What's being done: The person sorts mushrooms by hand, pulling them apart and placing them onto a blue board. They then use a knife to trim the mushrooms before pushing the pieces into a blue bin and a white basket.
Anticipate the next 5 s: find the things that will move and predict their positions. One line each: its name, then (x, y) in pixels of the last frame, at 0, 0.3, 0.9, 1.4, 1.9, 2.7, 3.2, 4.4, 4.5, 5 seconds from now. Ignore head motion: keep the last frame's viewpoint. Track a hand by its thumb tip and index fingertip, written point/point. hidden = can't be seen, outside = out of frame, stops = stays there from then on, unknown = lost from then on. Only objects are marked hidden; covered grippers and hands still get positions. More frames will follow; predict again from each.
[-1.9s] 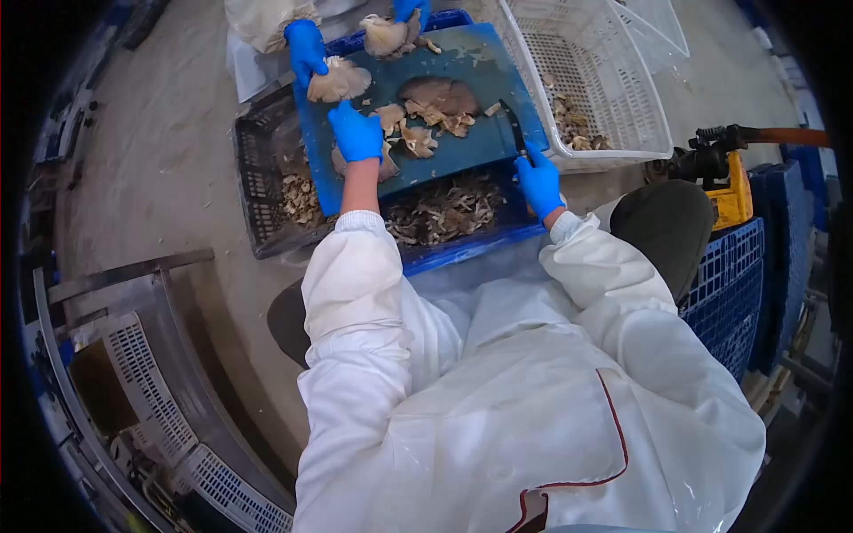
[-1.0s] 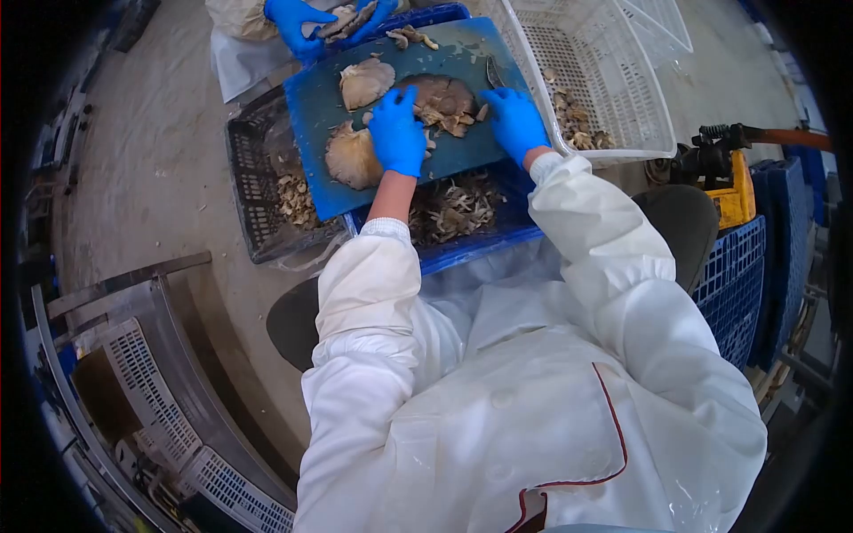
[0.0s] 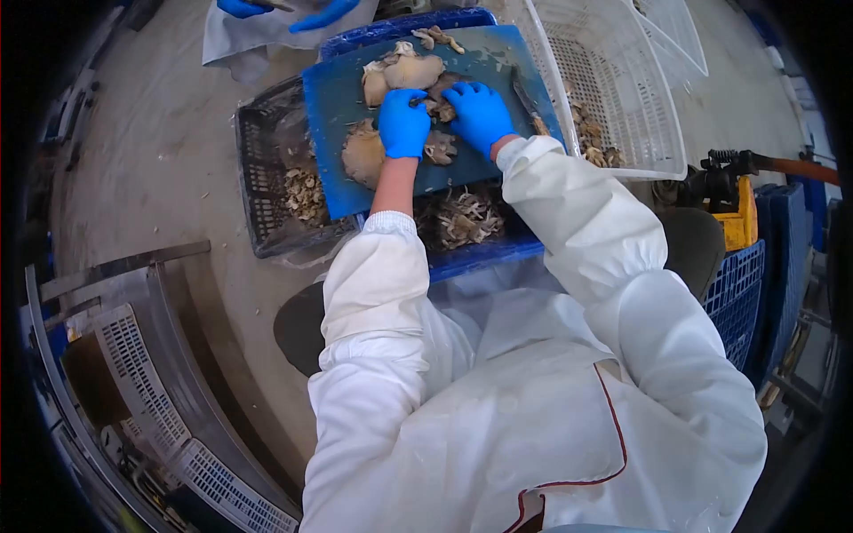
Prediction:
large dark brown mushroom cap: (446, 91) (460, 74) (263, 149) (252, 156) (285, 166) (260, 148) (270, 163) (489, 89) stops
ragged beige mushroom piece: (440, 147) (440, 147) (440, 147) (440, 147) (440, 147) (440, 147) (440, 147) (440, 147) (440, 143) (412, 105)
left hand: (421, 102)/(421, 96) (413, 78)/(412, 75) (241, 171)/(264, 158) (226, 185)/(250, 169) (220, 160)/(245, 148) (233, 170)/(255, 161) (218, 159)/(247, 160) (412, 131)/(396, 108) (437, 147)/(436, 125) (415, 112)/(401, 101)
right hand: (455, 115)/(447, 93) (481, 77)/(477, 70) (258, 155)/(261, 149) (233, 168)/(237, 164) (241, 173)/(251, 166) (248, 151)/(250, 153) (237, 154)/(237, 159) (483, 134)/(473, 117) (485, 135)/(473, 122) (527, 106)/(522, 97)

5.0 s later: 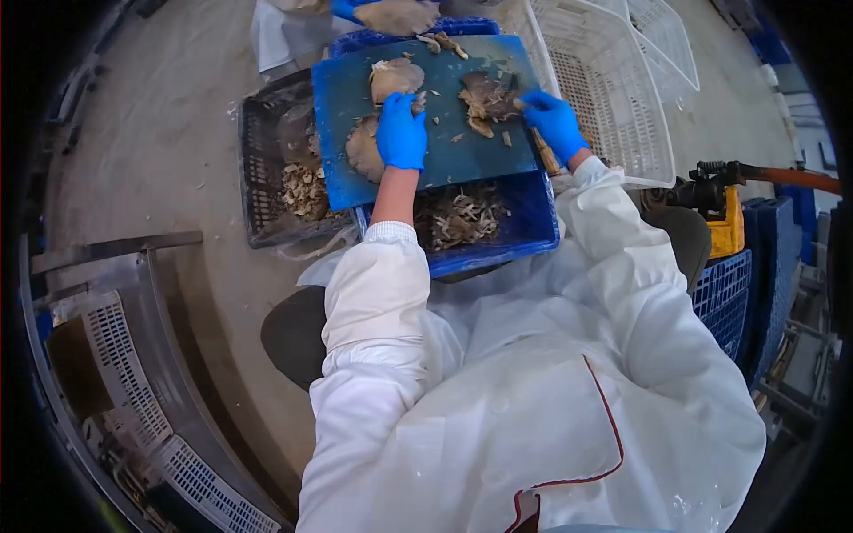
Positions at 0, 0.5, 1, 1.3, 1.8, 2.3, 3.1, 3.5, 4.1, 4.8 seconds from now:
pale mushroom stem trimmings: (480, 127) (483, 125) (477, 124) (344, 114) (309, 142) (282, 166) hidden hidden hidden hidden
tan mushroom stem wedge: hidden hidden hidden hidden hidden hidden (390, 176) (405, 185) (409, 186) (274, 164)
left hand: (421, 109)/(409, 98) (464, 142)/(463, 134) (279, 144)/(275, 143) (215, 156)/(219, 156) (174, 191)/(180, 183) (178, 182)/(183, 179) (371, 165)/(380, 158) (398, 169)/(400, 169) (399, 178)/(400, 172) (285, 183)/(301, 187)
right hand: (527, 110)/(522, 102) (488, 133)/(488, 119) (489, 120)/(471, 120) (334, 115)/(326, 125) (268, 166)/(282, 161) (268, 164)/(272, 174) (406, 183)/(386, 163) (413, 179)/(401, 171) (426, 182)/(419, 176) (457, 211)/(458, 195)

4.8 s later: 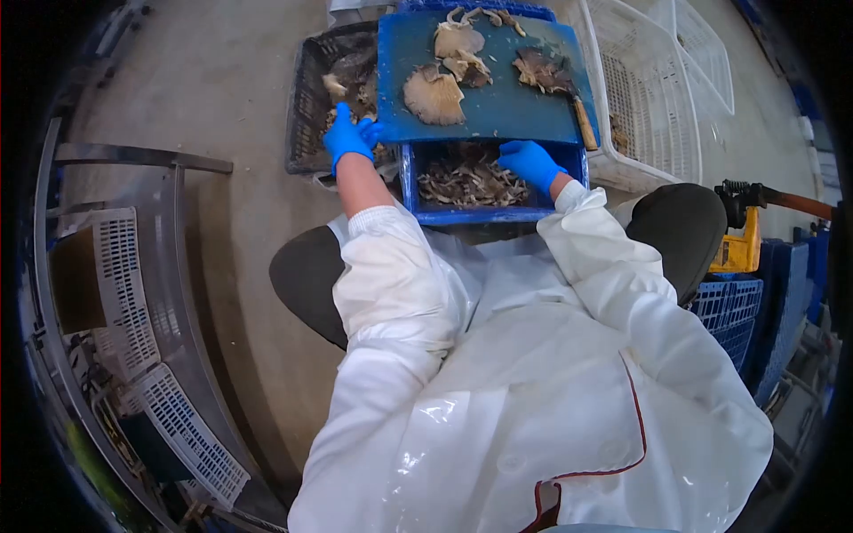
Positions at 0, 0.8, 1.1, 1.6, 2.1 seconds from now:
left hand: (342, 103)/(354, 115) (459, 152)/(452, 170) (447, 141)/(440, 161) (417, 120)/(411, 138) (451, 162)/(435, 162)
right hand: (499, 162)/(501, 150) (500, 165)/(498, 168) (436, 176)/(441, 167) (535, 179)/(538, 187) (632, 162)/(619, 145)

